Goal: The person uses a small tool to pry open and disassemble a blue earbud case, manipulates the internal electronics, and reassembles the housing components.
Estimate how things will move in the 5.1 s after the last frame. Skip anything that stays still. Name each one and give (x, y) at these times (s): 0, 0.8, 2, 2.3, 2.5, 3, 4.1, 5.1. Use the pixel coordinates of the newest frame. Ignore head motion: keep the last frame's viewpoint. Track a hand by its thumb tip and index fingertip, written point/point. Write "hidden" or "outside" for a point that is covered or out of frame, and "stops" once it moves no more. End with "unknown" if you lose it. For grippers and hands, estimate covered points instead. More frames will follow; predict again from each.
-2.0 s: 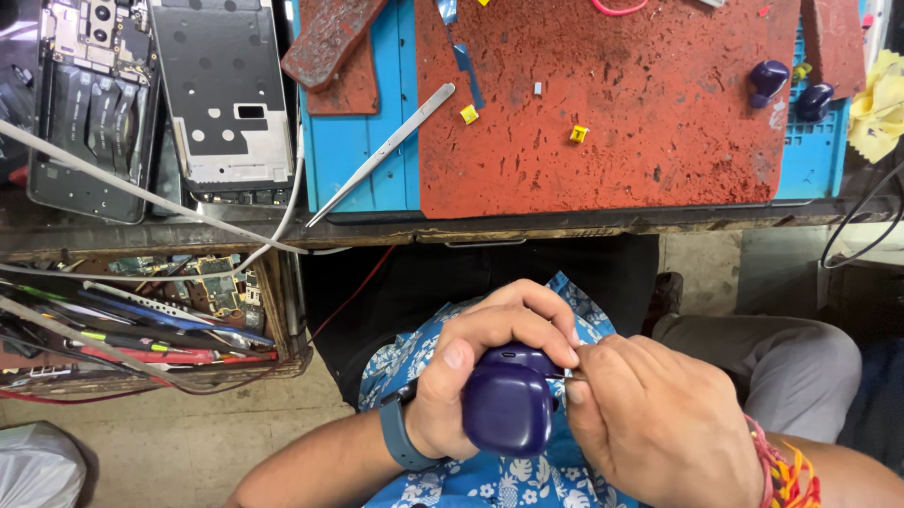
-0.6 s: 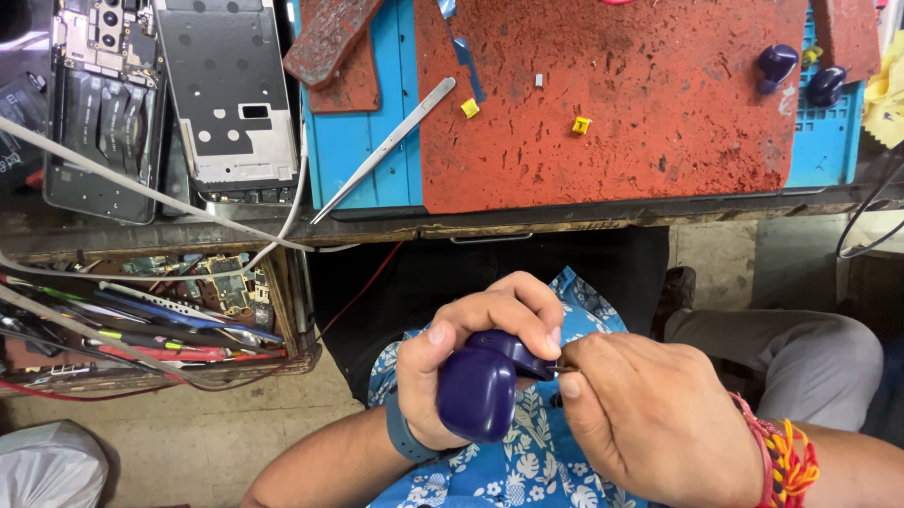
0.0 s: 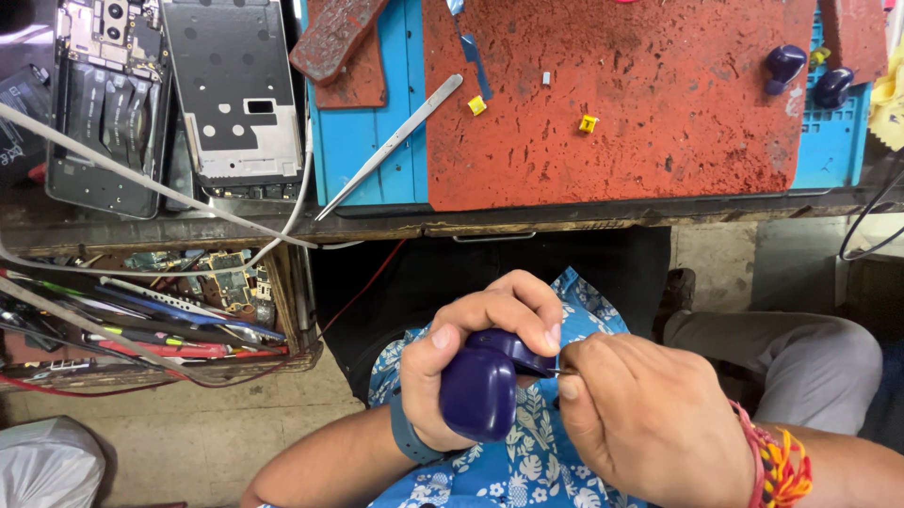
dark blue earbud case: (489, 381) (490, 363) (498, 348) (491, 354) (492, 362) (494, 371) (557, 366) (590, 386)
small orange-handled pry tool: (565, 371) (552, 346) (544, 329) (543, 332) (545, 340) (549, 349) hidden (635, 392)
left hand: (439, 331)/(540, 361) (449, 333)/(534, 337) (456, 325)/(532, 310) (451, 328)/(532, 320) (452, 333)/(534, 334) (456, 341)/(540, 340) (562, 330)/(610, 329) (578, 357)/(627, 364)
right hand: (561, 377)/(575, 370) (548, 366)/(573, 365) (548, 348)/(579, 356) (549, 361)/(573, 352) (555, 373)/(576, 364) (556, 376)/(581, 389) (588, 370)/(585, 327) (638, 407)/(648, 395)

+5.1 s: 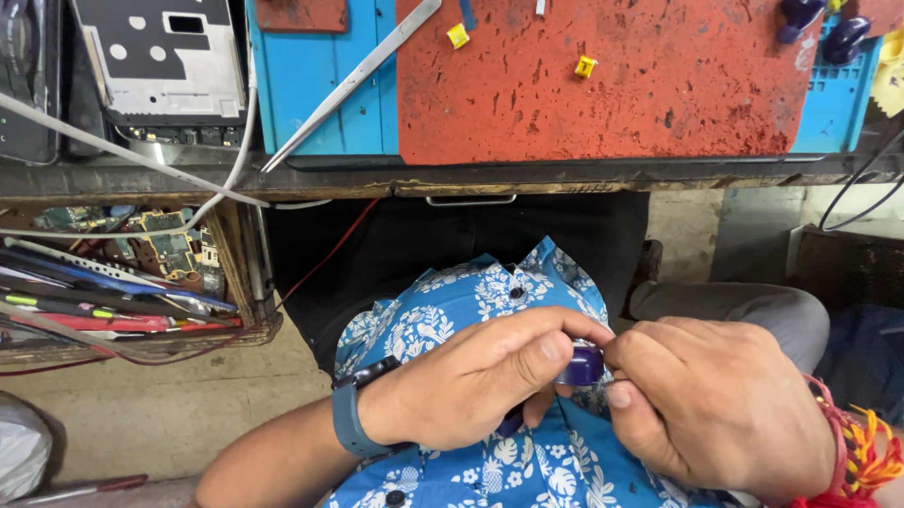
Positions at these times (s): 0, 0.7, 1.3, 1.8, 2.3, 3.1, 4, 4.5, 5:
dark blue earbud case: (568, 370) (561, 366) (563, 360) (562, 344) (559, 356) (542, 361) (535, 369) (537, 389) (545, 371)
small orange-handled pry tool: (612, 373) (604, 370) (600, 368) (585, 347) (583, 357) (587, 354) (581, 370) (578, 400) (630, 350)
left hand: (556, 341)/(607, 344) (550, 329)/(598, 353) (551, 322)/(597, 351) (552, 315)/(585, 344) (556, 322)/(568, 368) (535, 316)/(587, 347) (518, 321)/(588, 327) (529, 344)/(593, 327) (524, 315)/(587, 271)
right hand: (614, 389)/(625, 376) (604, 384)/(619, 373) (599, 375)/(617, 366) (587, 357)/(613, 340) (598, 385)/(612, 365) (598, 371)/(620, 360) (587, 382)/(605, 372) (595, 401)/(608, 408) (567, 377)/(586, 320)

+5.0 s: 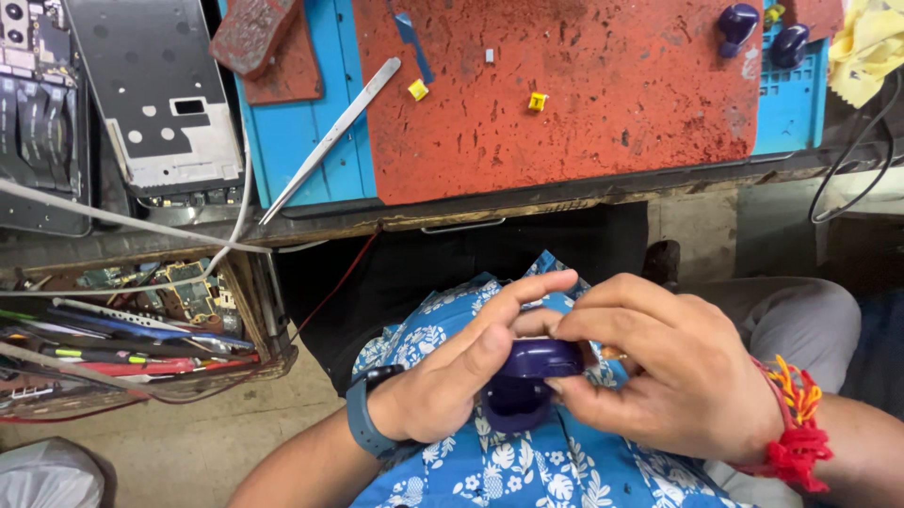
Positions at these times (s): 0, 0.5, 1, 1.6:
dark blue earbud case: (528, 378) (515, 364) (529, 360) (556, 317)
small orange-handled pry tool: (609, 353) (594, 355) (603, 328) (640, 315)
left hand: (496, 326)/(564, 281) (498, 304)/(556, 312) (500, 297)/(555, 318) (495, 285)/(543, 288)
right hand: (553, 383)/(563, 327) (564, 388)/(570, 345) (556, 343)/(572, 323) (596, 381)/(580, 299)

